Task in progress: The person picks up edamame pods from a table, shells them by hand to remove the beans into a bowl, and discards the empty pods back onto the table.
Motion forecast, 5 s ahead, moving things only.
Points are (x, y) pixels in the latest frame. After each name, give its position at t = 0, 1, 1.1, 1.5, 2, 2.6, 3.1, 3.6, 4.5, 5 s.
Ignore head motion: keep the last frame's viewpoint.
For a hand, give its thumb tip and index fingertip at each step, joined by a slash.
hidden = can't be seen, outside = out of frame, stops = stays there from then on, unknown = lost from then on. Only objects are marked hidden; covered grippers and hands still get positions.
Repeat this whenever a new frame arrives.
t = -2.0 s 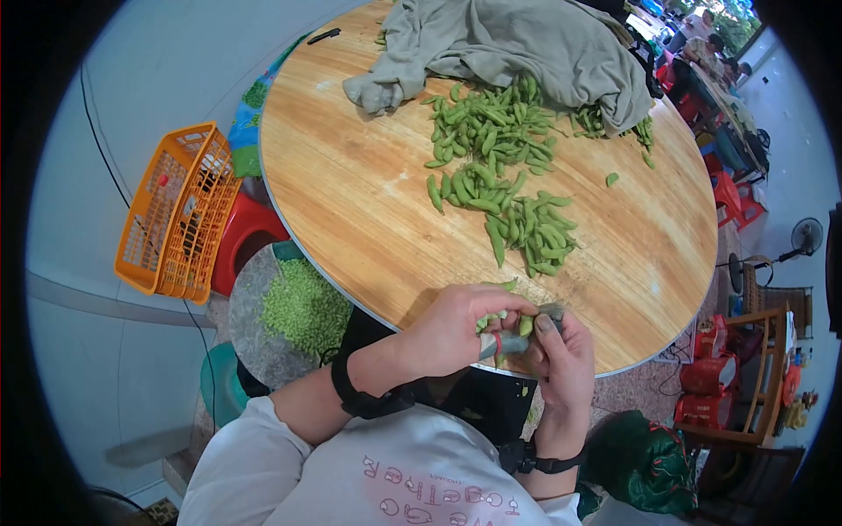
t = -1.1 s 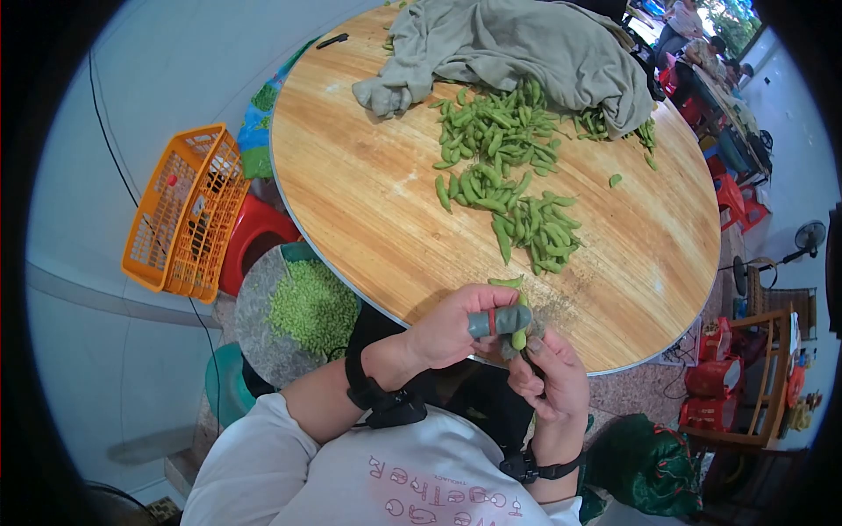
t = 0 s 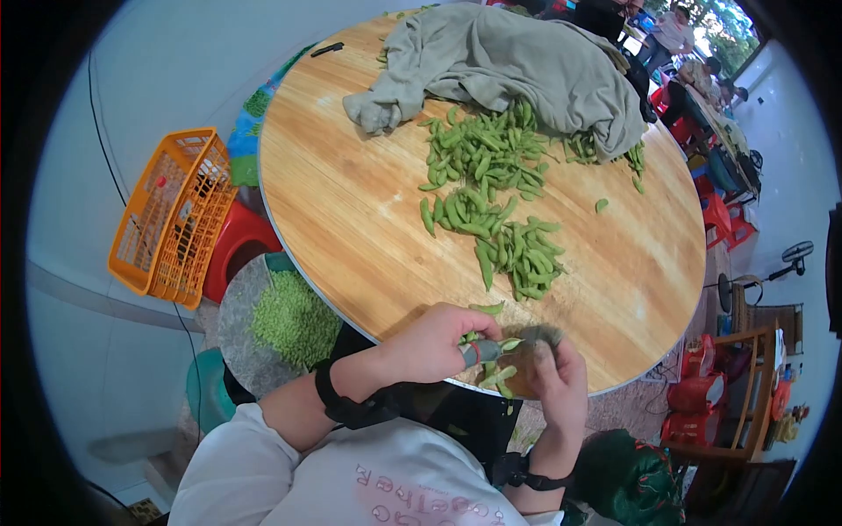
small dark shelling knife: (537, 342) (501, 381) (510, 362) (520, 334) (505, 377) (498, 365) (528, 325) (501, 332) (510, 343) (506, 370)
green edamame pod: (508, 345) (482, 374) (437, 426) hidden hidden hidden hidden hidden hidden hidden
green edamame pod: (487, 309) (487, 309) (487, 309) (488, 335) (492, 333) (489, 335) (498, 324) (482, 354) (475, 374) (475, 374)
green edamame pod: hidden hidden hidden hidden hidden hidden hidden hidden (475, 309) (501, 325)
handful of shelled beans: (470, 339) (431, 296) (437, 305) (458, 337) (459, 325) (471, 327) (461, 328) (449, 328) (444, 306) (464, 323)
left hand: (489, 354)/(496, 345) (454, 303)/(461, 288) (438, 287)/(445, 271) (480, 354)/(495, 320) (490, 334)/(490, 336) (495, 352)/(499, 336) (491, 336)/(510, 312) (474, 353)/(488, 332) (472, 321)/(474, 309) (491, 336)/(491, 329)
right hand: (536, 343)/(531, 346) (517, 369)/(515, 355) (491, 380)/(493, 356) (502, 326)/(500, 330) (512, 353)/(492, 365) (497, 352)/(487, 354) (522, 318)/(516, 313) (507, 327)/(504, 336) (513, 329)/(504, 346) (507, 347)/(495, 356)

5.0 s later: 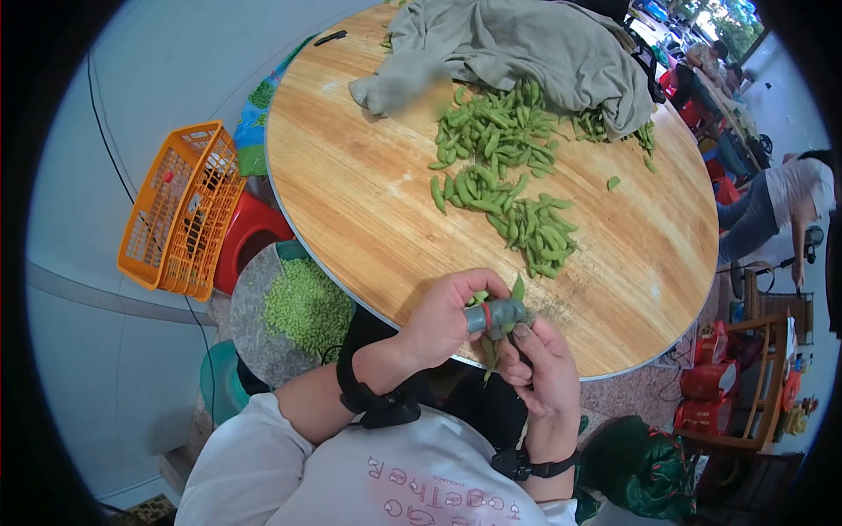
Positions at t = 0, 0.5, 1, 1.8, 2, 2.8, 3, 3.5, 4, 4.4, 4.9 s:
small dark shelling knife: (521, 347) (544, 320) (550, 317) (564, 300) (556, 288) (532, 351) (532, 353) (529, 352) (545, 342) (539, 347) (552, 340)
green edamame pod: (516, 300) (523, 297) (517, 314) (508, 380) (508, 380) hidden hidden hidden hidden hidden hidden
green edamame pod: hidden hidden hidden hidden (548, 272) (519, 310) (520, 325) (519, 319) (531, 306) (523, 317) (524, 317)
handful of shelled beans: (478, 299) (488, 301) (504, 317) hidden hidden (487, 295) (495, 306) (489, 295) (489, 305) (495, 318) (488, 305)
left hand: (506, 312)/(506, 305) (516, 318)/(521, 300) (505, 325)/(519, 301) (487, 281)/(491, 279) (499, 293)/(510, 285) (511, 302)/(511, 298) (523, 320)/(525, 316) (513, 316)/(523, 305) (523, 323)/(520, 310) (517, 335)/(514, 323) (512, 324)/(514, 318)
right hand: (521, 324)/(510, 333) (527, 314)/(520, 311) (530, 308)/(530, 310) (540, 295)/(552, 297) (546, 288)/(559, 284) (540, 329)/(525, 341) (532, 328)/(521, 331) (532, 334)/(516, 335) (524, 331)/(527, 337) (523, 345)/(538, 355) (529, 331)/(531, 322)

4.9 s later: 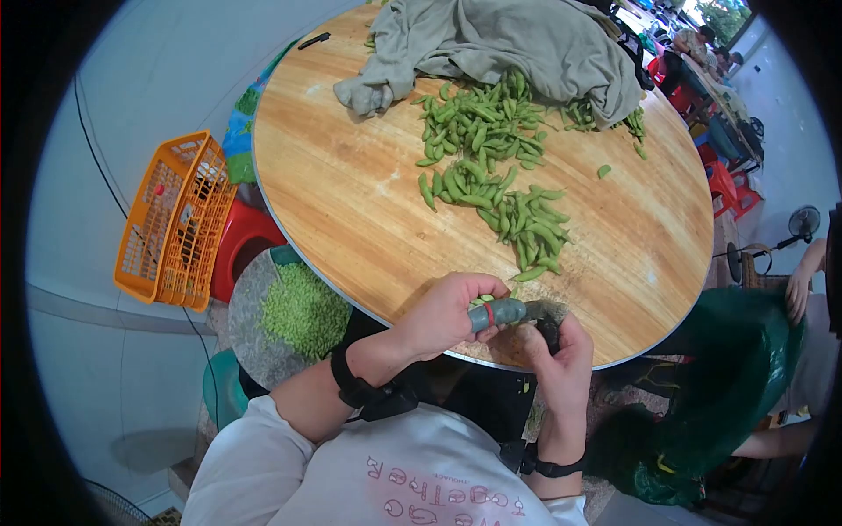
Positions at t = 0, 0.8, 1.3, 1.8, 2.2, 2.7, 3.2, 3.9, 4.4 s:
small dark shelling knife: (549, 333) (552, 328) (527, 347) (546, 339) (543, 332) (547, 320) (514, 360) (542, 295) (547, 312)
green edamame pod: (518, 310) (509, 302) (515, 317) (524, 310) (512, 314) (516, 312) (487, 423) hidden hidden
green edamame pod: (529, 274) (529, 274) (529, 274) (529, 274) (529, 274) (529, 274) (529, 274) (524, 284) (524, 301)
green edamame pod: hidden hidden hidden hidden hidden hidden hidden (541, 286) (564, 289)
handful of shelled beans: (482, 300) (476, 303) (472, 300) (489, 309) (487, 309) (497, 316) (449, 264) (471, 284) (484, 289)
left hand: (507, 318)/(509, 312) (501, 318)/(506, 320) (504, 306)/(506, 306) (521, 331)/(518, 313) (515, 331)/(520, 312) (507, 325)/(533, 265) (479, 269)/(483, 252) (503, 289)/(514, 272) (515, 303)/(524, 288)
right hand: (524, 325)/(526, 315) (534, 321)/(532, 325) (534, 328)/(521, 340) (528, 332)/(527, 341) (524, 335)/(521, 349) (532, 309)/(529, 307) (521, 341)/(516, 339) (533, 297)/(544, 291) (540, 309)/(532, 316)

